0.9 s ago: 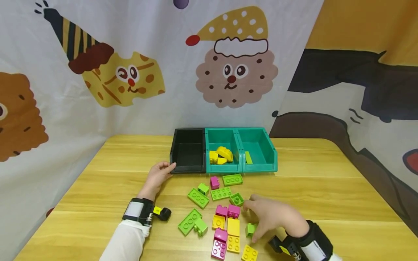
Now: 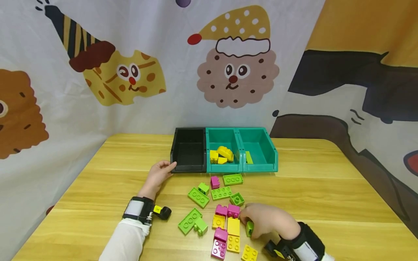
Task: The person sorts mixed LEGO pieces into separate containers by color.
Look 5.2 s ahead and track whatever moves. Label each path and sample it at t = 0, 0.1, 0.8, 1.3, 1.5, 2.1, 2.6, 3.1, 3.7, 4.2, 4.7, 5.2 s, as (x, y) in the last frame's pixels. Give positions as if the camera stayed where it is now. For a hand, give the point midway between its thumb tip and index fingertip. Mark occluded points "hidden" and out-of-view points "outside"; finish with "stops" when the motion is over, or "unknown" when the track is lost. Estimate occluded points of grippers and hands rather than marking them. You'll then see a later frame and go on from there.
small green LEGO brick: (250, 228) (250, 229) (255, 205) (258, 161) (257, 155) (257, 156) (257, 159) stops
square yellow LEGO piece: (250, 254) (250, 254) (250, 254) (250, 254) (250, 254) (250, 254) (250, 254) (250, 254) (250, 254) (250, 254) (251, 256) (252, 241)
right hand: (252, 234) (253, 234) (254, 211) (257, 162) (257, 154) (258, 157) (257, 157) (257, 153) (255, 161) (248, 211) (244, 247) (254, 245)

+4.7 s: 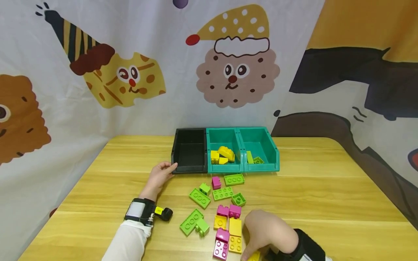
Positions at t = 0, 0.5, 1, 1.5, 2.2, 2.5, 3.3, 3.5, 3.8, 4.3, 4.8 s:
square yellow LEGO piece: (253, 256) (254, 241) (255, 226) (250, 200) (231, 157) (230, 158) (231, 161) stops
right hand: (247, 247) (256, 245) (259, 230) (250, 204) (230, 159) (228, 159) (227, 163) (227, 160) (234, 160) (246, 173) (242, 185)

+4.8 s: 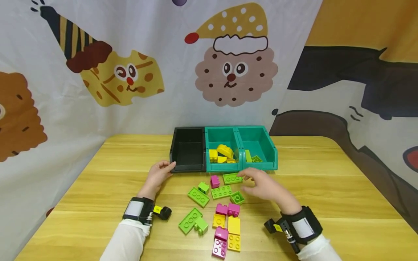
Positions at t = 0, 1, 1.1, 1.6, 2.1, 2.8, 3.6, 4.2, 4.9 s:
small green LEGO brick: (237, 198) (238, 197) (238, 197) (241, 192) (248, 178) (257, 150) (253, 152) (256, 154) (256, 154)
right hand: (241, 184) (236, 203) (236, 203) (238, 196) (248, 180) (258, 151) (255, 150) (257, 153) (241, 173)

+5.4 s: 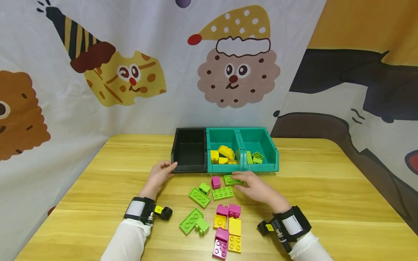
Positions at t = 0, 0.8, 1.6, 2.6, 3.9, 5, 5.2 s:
flat green LEGO plate: (232, 180) (238, 185) (242, 180) (252, 150) stops
right hand: (235, 183) (240, 186) (244, 182) (257, 151) (257, 156) (233, 193) (231, 205)

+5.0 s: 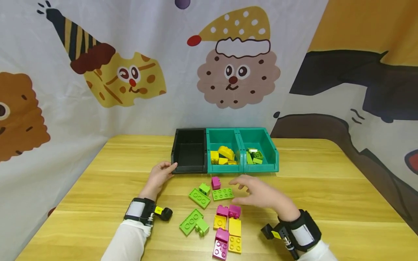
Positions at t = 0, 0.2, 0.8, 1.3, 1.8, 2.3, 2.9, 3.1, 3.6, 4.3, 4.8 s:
small pink LEGO brick: (234, 211) (234, 211) (234, 209) (234, 204) (225, 184) (200, 165) (193, 161) stops
right hand: (233, 194) (231, 205) (230, 215) (231, 210) (221, 189) (197, 168) (194, 162) (192, 164) (186, 170) (213, 173) (221, 191)

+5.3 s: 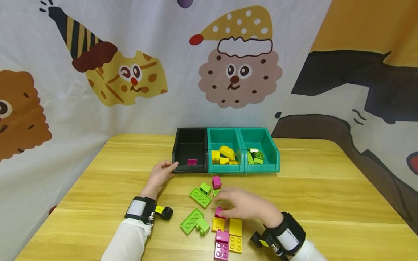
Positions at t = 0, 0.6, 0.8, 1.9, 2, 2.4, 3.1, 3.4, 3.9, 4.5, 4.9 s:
small pink LEGO brick: (220, 212) (221, 212) (222, 211) (213, 187) (210, 180) (201, 164) stops
right hand: (217, 210) (216, 217) (216, 216) (209, 188) (206, 182) (199, 166) (197, 162) (198, 162) (198, 167) (207, 166) (218, 175)

